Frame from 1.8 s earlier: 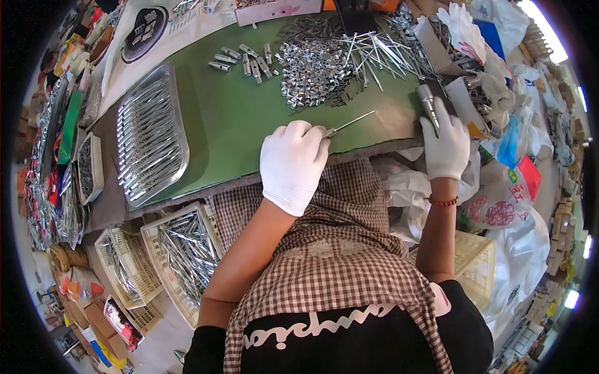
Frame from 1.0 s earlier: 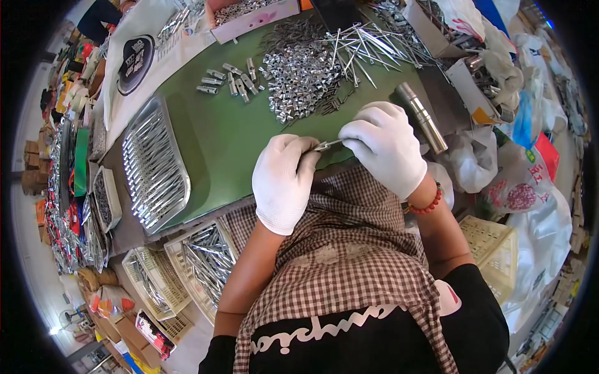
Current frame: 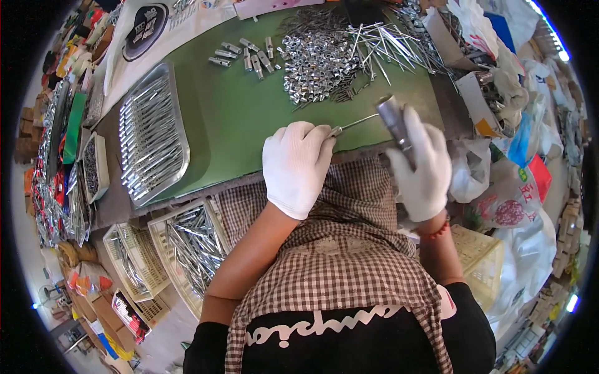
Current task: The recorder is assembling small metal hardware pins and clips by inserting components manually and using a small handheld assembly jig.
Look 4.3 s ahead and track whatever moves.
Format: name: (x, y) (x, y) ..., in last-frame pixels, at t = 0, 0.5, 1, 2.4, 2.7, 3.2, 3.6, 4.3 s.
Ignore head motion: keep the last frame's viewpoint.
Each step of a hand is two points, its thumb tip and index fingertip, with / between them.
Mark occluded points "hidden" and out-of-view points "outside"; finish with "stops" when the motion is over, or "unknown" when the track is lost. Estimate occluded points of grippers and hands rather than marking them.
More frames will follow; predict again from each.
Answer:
cylindrical steel tapping tool: (397, 129) (399, 126) hidden (462, 109) stops
metal rod with clip head: (354, 123) (353, 117) (335, 132) hidden hidden hidden hidden hidden
thin metal rod: hidden hidden hidden (365, 118) (360, 129) (355, 129) (363, 126) hidden
small metal clip head: hidden hidden hidden (270, 101) (334, 135) (337, 135) (341, 134) hidden
left hand: (328, 142)/(325, 135) (331, 141)/(329, 132) (305, 142)/(301, 136) (258, 106)/(256, 103) (330, 143)/(326, 136) (330, 142)/(328, 138) (331, 143)/(332, 136) (333, 145)/(326, 141)
right hand: (394, 149)/(407, 105) (389, 143)/(408, 105) (405, 66)/(408, 61) (380, 119)/(380, 114) (377, 129)/(378, 124) (370, 124)/(369, 116) (372, 89)/(371, 84) (352, 142)/(341, 132)

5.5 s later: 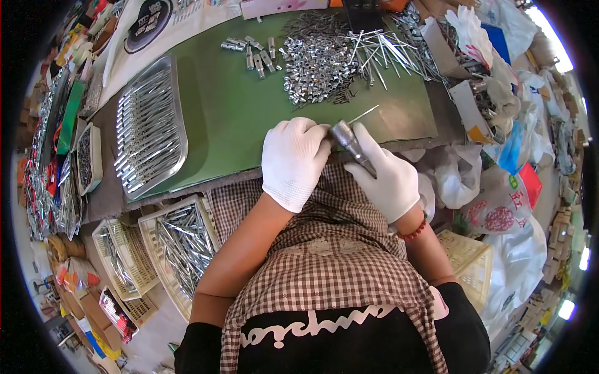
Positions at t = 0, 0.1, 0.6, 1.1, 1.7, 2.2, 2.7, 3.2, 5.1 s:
cylindrical steel tapping tool: (353, 148) (373, 135) (363, 140) (378, 144) (362, 141) (450, 109) hidden hidden (458, 121)
thin metal rod: (361, 116) (354, 121) (365, 115) (349, 127) (363, 115) (361, 130) (200, 108) hidden hidden
small metal clip head: hidden (334, 132) (335, 133) (334, 136) (335, 135) (255, 126) (172, 124) hidden hidden
left hand: (325, 144)/(325, 135) (326, 143)/(325, 135) (328, 143)/(323, 138) (327, 147)/(323, 141) (327, 146)/(323, 140) (338, 144)/(338, 136) (171, 130)/(169, 121) (108, 143)/(111, 132) (314, 148)/(314, 139)
right hand: (351, 169)/(358, 125) (369, 159)/(384, 116) (360, 160)/(383, 115) (360, 167)/(388, 116) (357, 168)/(371, 122) (445, 109)/(457, 92) (425, 70)/(434, 68) (431, 64)/(437, 64) (359, 135)/(355, 131)

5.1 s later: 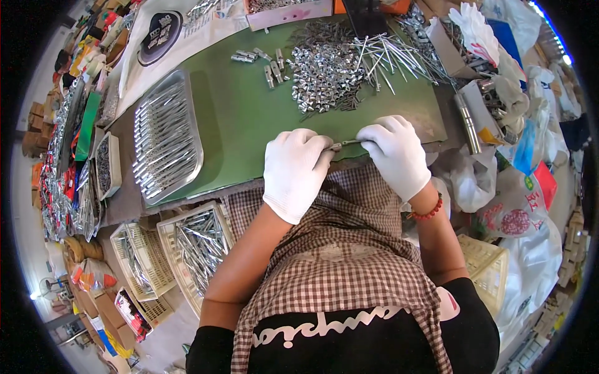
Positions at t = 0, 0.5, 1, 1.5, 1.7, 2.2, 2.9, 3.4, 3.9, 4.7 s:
cylindrical steel tapping tool: (467, 123) (467, 123) (467, 123) (467, 123) (467, 123) (463, 110) (379, 147) hidden hidden (466, 118)
thin metal rod: (354, 142) (361, 138) (362, 137) (344, 144) (352, 141) (371, 134) (359, 135) (364, 131) (165, 126) hidden
left hand: (326, 154)/(325, 146) (331, 153)/(328, 146) (334, 151)/(330, 145) (333, 151)/(329, 143) (331, 152)/(327, 143) (336, 150)/(331, 144) (337, 150)/(332, 145) (342, 147)/(339, 141) (152, 139)/(153, 136) (199, 90)/(204, 83)
right hand: (369, 141)/(365, 137) (375, 113)/(373, 108) (374, 115)/(373, 105) (351, 143)/(349, 139) (348, 147)/(343, 141) (453, 121)/(462, 101) (377, 163)/(390, 121) (422, 66)/(425, 58) (419, 52)/(425, 53) (404, 88)/(405, 83)

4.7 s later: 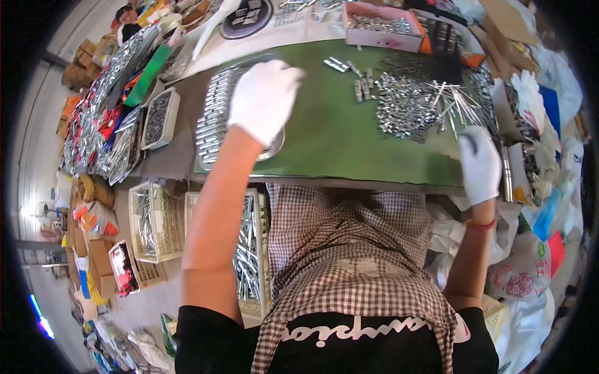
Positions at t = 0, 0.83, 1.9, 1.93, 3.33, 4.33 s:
thin metal rod: hidden (421, 142) (403, 168) (405, 168) (415, 170) (431, 168)
small metal clip head: hidden hidden (389, 167) (395, 167) (405, 170) (406, 170)
left hand: (290, 81)/(293, 76) (330, 76)/(335, 56) (385, 171)/(389, 162) (389, 173)/(393, 165) (395, 176)/(397, 168) (395, 174)/(398, 167)
right hand: (464, 138)/(466, 134) (427, 153)/(432, 151) (421, 178)/(421, 179) (423, 178)/(423, 180) (423, 163)/(427, 157) (502, 179)/(513, 164)

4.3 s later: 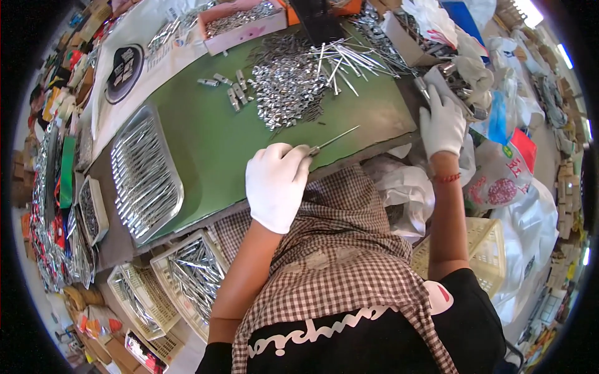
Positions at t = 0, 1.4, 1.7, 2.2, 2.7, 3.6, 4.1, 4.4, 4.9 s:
thin metal rod: (339, 137) hidden (128, 163) hidden hidden hidden hidden hidden hidden
small metal clip head: (314, 151) (254, 156) (114, 179) hidden hidden hidden hidden hidden hidden
left hand: (304, 161)/(304, 152) (249, 163)/(247, 155) (116, 182)/(114, 177) (86, 198)/(101, 172) (113, 158)/(109, 151) (237, 103)/(234, 98) (260, 130)/(258, 128) stops
right hand: (428, 108)/(433, 88) (382, 71)/(394, 69) (401, 65)/(407, 63) (416, 72)/(414, 67) (390, 101)/(389, 96) (352, 93)/(349, 85) (356, 98)/(354, 90) stops

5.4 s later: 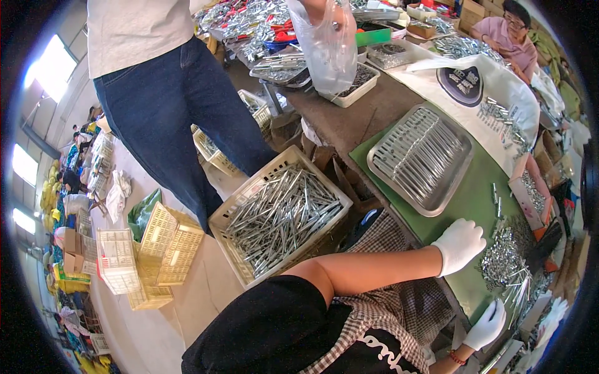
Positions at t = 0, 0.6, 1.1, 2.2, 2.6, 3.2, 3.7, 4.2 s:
small metal clip head: hidden hidden hidden (472, 253) (473, 255) (469, 275) (465, 293) (466, 293)
left hand: (469, 251)/(470, 249) (468, 252)/(469, 250) (466, 249)/(467, 247) (463, 253)/(465, 248) (465, 253)/(465, 248) (457, 295)/(459, 291) (457, 292)/(465, 288) (457, 291)/(465, 288)
right hand: (495, 304)/(500, 301) (495, 305)/(499, 303) (494, 303)/(498, 300) (487, 304)/(491, 303) (488, 305)/(495, 295) (475, 312)/(479, 305) (471, 307)/(475, 302) (456, 314)/(466, 307)

